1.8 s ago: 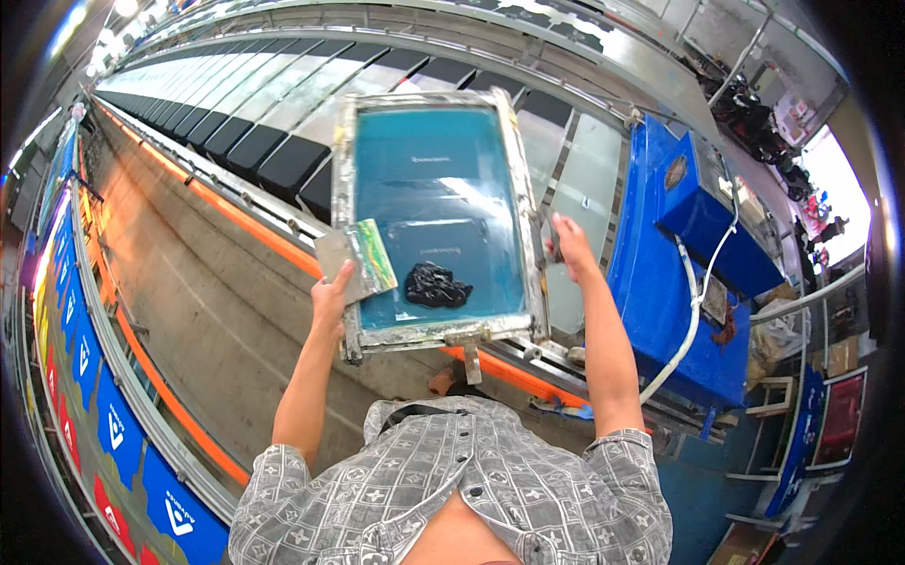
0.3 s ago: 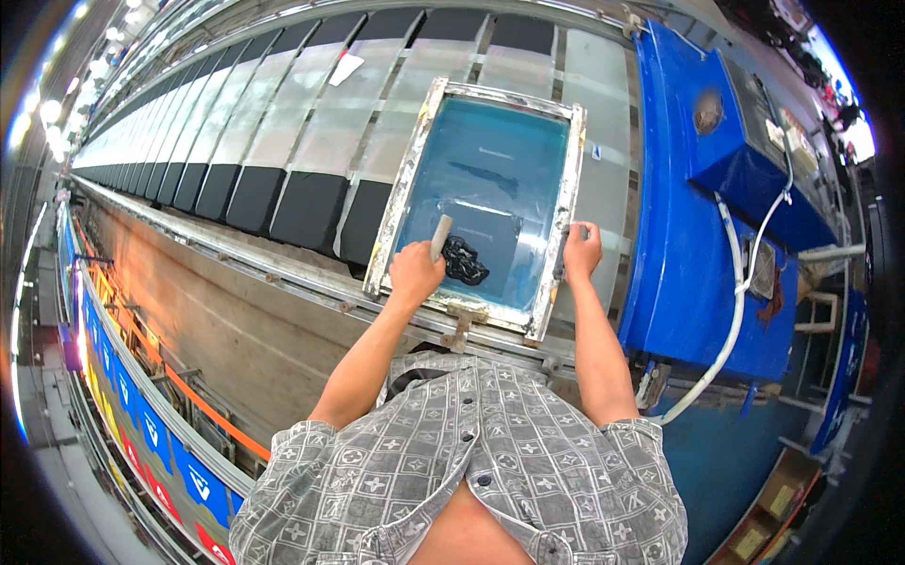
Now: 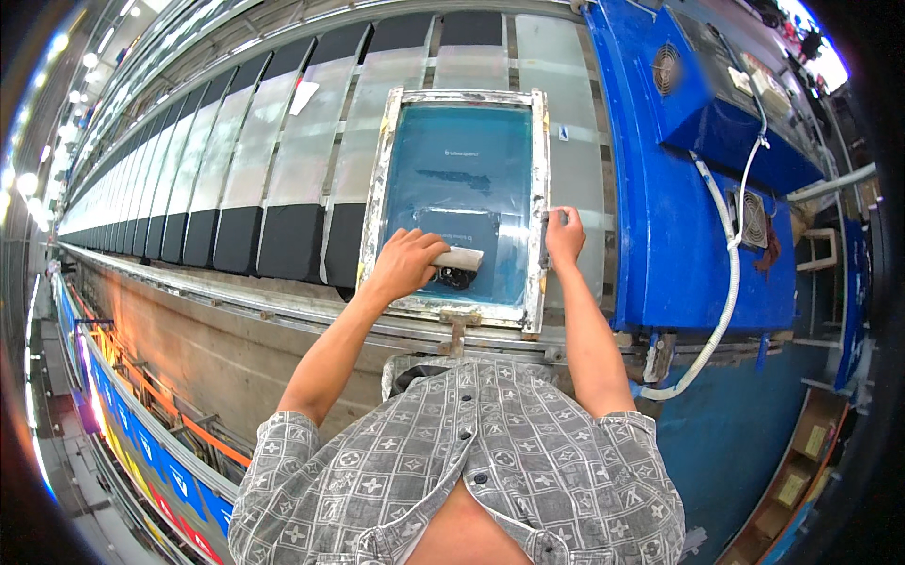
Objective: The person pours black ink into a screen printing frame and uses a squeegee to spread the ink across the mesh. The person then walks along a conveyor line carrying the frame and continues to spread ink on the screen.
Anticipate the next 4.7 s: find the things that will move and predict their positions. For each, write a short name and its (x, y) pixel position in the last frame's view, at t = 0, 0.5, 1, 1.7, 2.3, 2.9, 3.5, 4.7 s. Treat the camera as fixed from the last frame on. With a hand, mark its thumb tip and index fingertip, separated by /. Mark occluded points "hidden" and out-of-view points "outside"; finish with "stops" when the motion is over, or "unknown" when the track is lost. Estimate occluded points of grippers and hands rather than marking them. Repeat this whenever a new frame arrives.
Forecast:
small squeegee: (454, 258) (448, 227) (457, 231) (449, 236) (452, 271) (448, 265) (459, 220) (459, 223)
left hand: (434, 269)/(444, 250) (429, 237)/(438, 223) (437, 248)/(448, 229) (426, 247)/(441, 227) (437, 283)/(445, 264) (441, 278)/(442, 262) (439, 232)/(451, 213) (442, 234)/(454, 214)
right hand: (552, 208)/(557, 210) (555, 208)/(559, 209) (557, 209)/(562, 210) (557, 211)/(563, 211) (556, 214)/(562, 214) (555, 209)/(561, 210) (558, 211)/(563, 211) (458, 239)/(468, 211)

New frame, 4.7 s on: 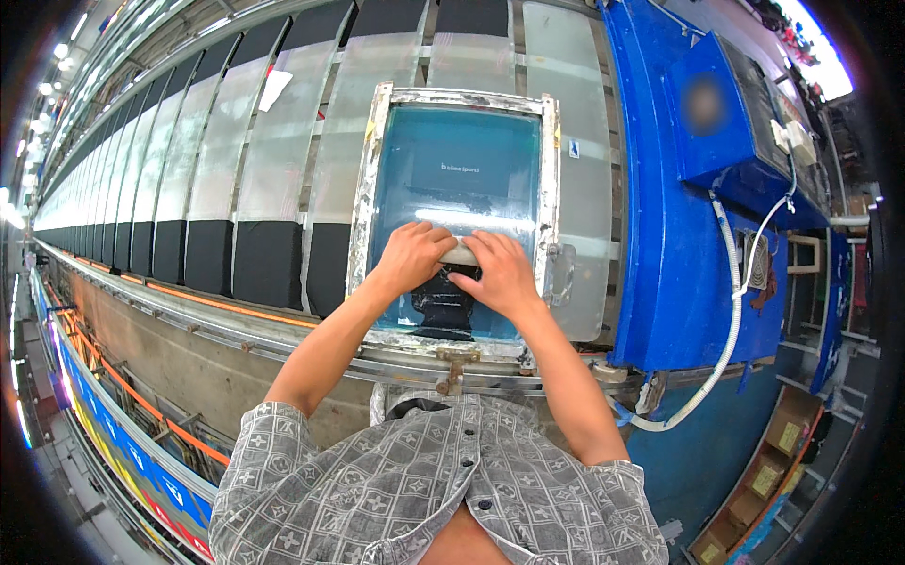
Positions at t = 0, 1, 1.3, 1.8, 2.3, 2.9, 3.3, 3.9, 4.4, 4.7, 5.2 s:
screen printing frame with blue mesh: (458, 218) (458, 218) (459, 218) (455, 214) (445, 208) (375, 210) (368, 213) (371, 211) (316, 200) (299, 205) (298, 208)
small squeegee: (458, 253) (451, 316) (455, 315) (457, 268) (437, 309) (352, 281) (353, 246) (350, 301) (287, 289) (270, 285) (273, 242)
left hand: (437, 262)/(452, 242) (432, 328)/(446, 303) (426, 327)/(439, 306) (430, 282)/(447, 260) (411, 324)/(425, 304) (333, 291)/(339, 276) (334, 255)/(343, 239) (335, 316)/(344, 294) (277, 302)/(282, 282) (257, 294)/(264, 280) (262, 251)/(268, 238)
right hand: (458, 272)/(469, 241) (457, 327)/(459, 302) (568, 238)/(575, 239) (562, 234)/(566, 236) (555, 217)/(559, 220) (467, 227)/(473, 230) (461, 227)/(468, 231) (464, 225)/(471, 229) (392, 217)/(401, 220) (361, 218)/(372, 221) (361, 217)/(371, 220)

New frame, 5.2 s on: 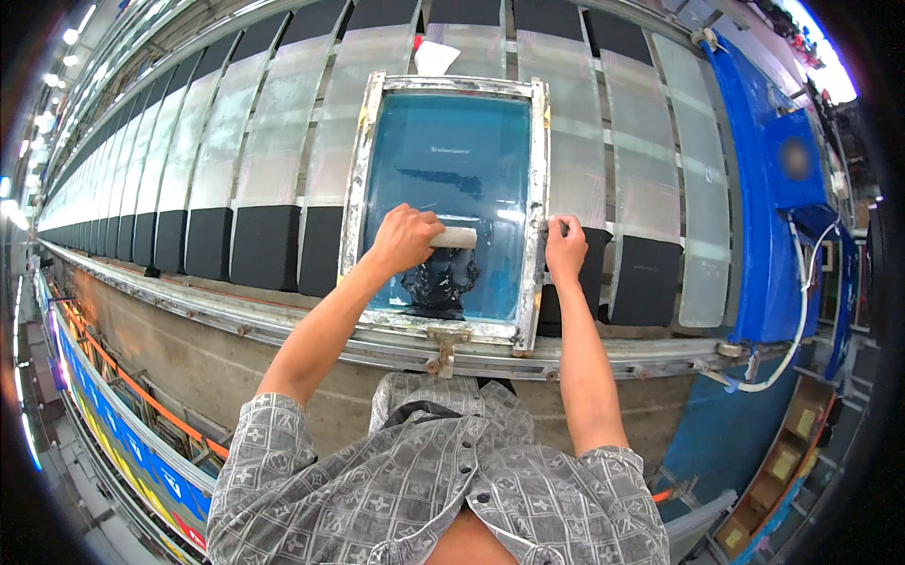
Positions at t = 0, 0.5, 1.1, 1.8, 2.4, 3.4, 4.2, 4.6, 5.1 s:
screen printing frame with blue mesh: (448, 202) (450, 201) (440, 197) (356, 190) (357, 199) (309, 190) (280, 196) stops
small squeegee: (445, 237) (445, 290) (423, 295) (336, 265) (349, 242) (298, 276) (270, 220) (270, 248) (270, 224)
left hand: (426, 248)/(439, 233) (425, 297)/(437, 281) (400, 314)/(418, 291) (321, 274)/(328, 260) (329, 252)/(342, 237) (281, 292)/(293, 271) (259, 229)/(265, 214) (258, 261)/(265, 243) (260, 234)/(267, 217)
right hand: (554, 217)/(557, 221) (557, 217)/(559, 221) (549, 203)/(552, 205) (450, 206)/(456, 209) (455, 208)/(464, 210) (399, 192)/(405, 195) (353, 199)/(363, 201) stops

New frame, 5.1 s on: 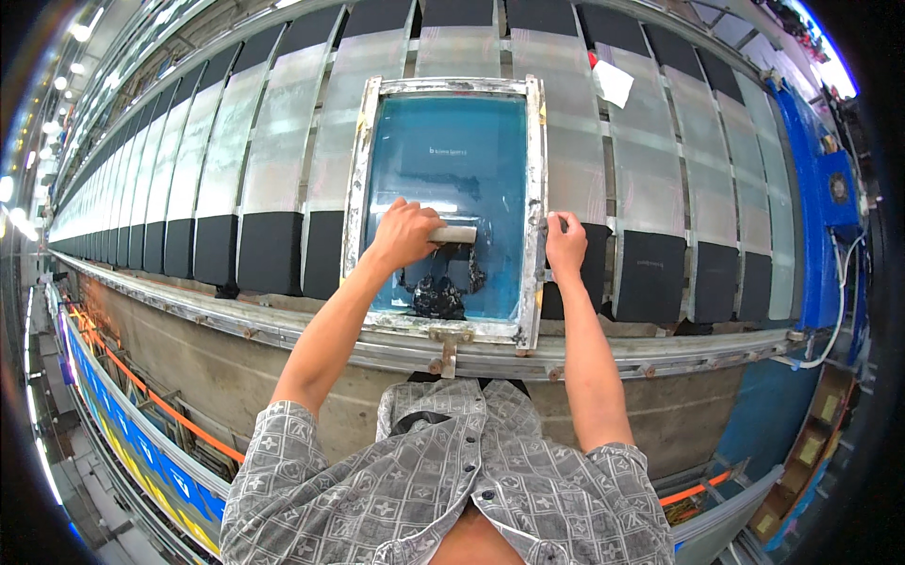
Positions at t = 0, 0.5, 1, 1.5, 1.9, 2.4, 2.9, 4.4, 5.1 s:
screen printing frame with blue mesh: (445, 203) (393, 195) (372, 197) (371, 201) (372, 203) (364, 196) (302, 199) (285, 198) (246, 201)
small squeegee: (445, 234) (375, 282) (357, 249) (363, 244) (357, 272) (354, 296) (285, 279) (277, 283) (233, 252)
left hand: (428, 247)/(443, 227) (365, 293)/(367, 277) (345, 265)/(345, 246) (346, 255)/(358, 238) (343, 280)/(350, 266) (343, 307)/(352, 288) (276, 289)/(281, 275) (266, 295)/(274, 277) (223, 259)/(228, 247)
right hand: (553, 213)/(554, 215) (496, 206)/(499, 208) (470, 209)/(476, 210) (469, 207)/(475, 210) (469, 204)/(475, 206) (475, 199)/(480, 202) (378, 204)/(386, 204) (368, 191)/(379, 192) (299, 203)/(308, 204)

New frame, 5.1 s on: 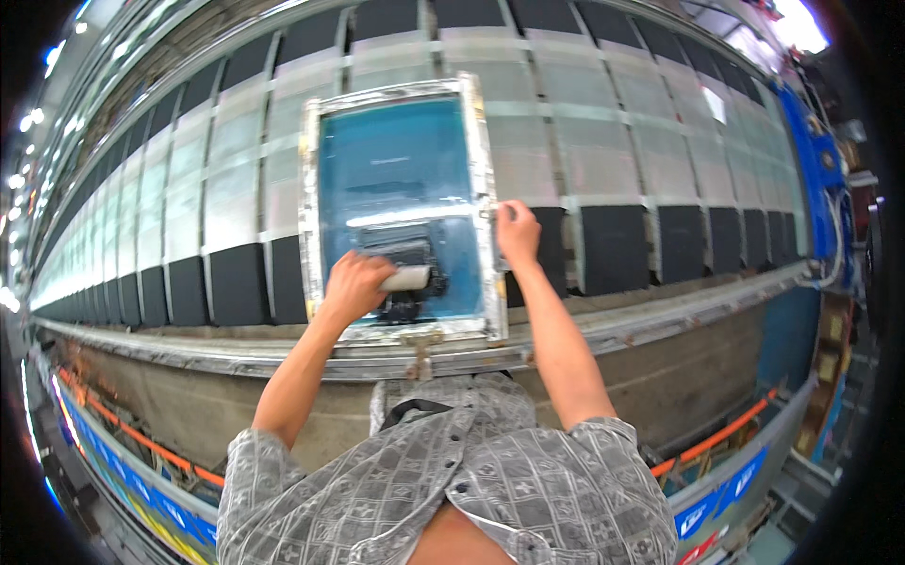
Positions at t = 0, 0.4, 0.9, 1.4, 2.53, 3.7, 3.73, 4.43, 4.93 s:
screen printing frame with blue mesh: (399, 209) (396, 214) (398, 214) (375, 211) (321, 227) (256, 241) stops
small squeegee: (400, 278) (401, 247) (402, 288) (386, 315) (320, 294) (252, 324) (251, 321) (253, 301) (244, 272)
left hand: (382, 291)/(392, 272) (384, 261)/(394, 243) (386, 300)/(395, 281) (370, 334)/(380, 309) (306, 303)/(314, 289) (243, 332)/(246, 317) (243, 328)/(246, 313) (243, 310)/(248, 295) (237, 282)/(241, 267)
right hand: (501, 204)/(503, 205) (500, 205)/(504, 206) (503, 203)/(507, 205) (484, 194)/(486, 195) (412, 215)/(419, 215) (324, 233)/(334, 231) (325, 232)/(335, 231) (326, 228)/(336, 230) (319, 224)/(330, 225)

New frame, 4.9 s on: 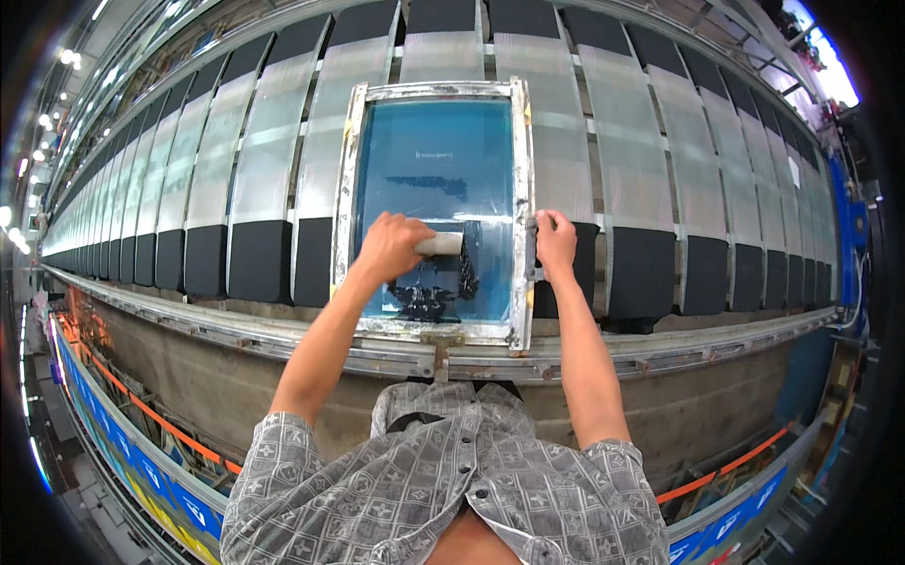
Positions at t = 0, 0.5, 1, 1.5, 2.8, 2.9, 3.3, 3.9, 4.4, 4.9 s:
screen printing frame with blue mesh: (434, 209) (342, 197) (346, 208) (348, 209) (282, 212) (281, 212) (285, 212) (284, 213) (230, 209) (229, 215)
small squeegee: (433, 244) (328, 293) (337, 234) (339, 292) (270, 255) (271, 236) (273, 259) (268, 245) (212, 280) (218, 231)
left hand: (417, 255)/(431, 237) (316, 306)/(327, 286) (323, 248)/(334, 232) (321, 298)/(334, 281) (255, 265)/(265, 252) (257, 245)/(268, 232) (258, 266)/(268, 253) (255, 253)/(266, 239) (206, 288)/(211, 275) (211, 238)/(215, 231)
right hand: (541, 211)/(542, 215) (438, 207)/(442, 209) (442, 209)/(449, 212) (445, 210)/(450, 213) (355, 208)/(364, 211) (353, 208)/(362, 211) (359, 212)/(366, 215) (359, 206)/(366, 210) (287, 209)/(294, 211) (278, 211)/(289, 213)

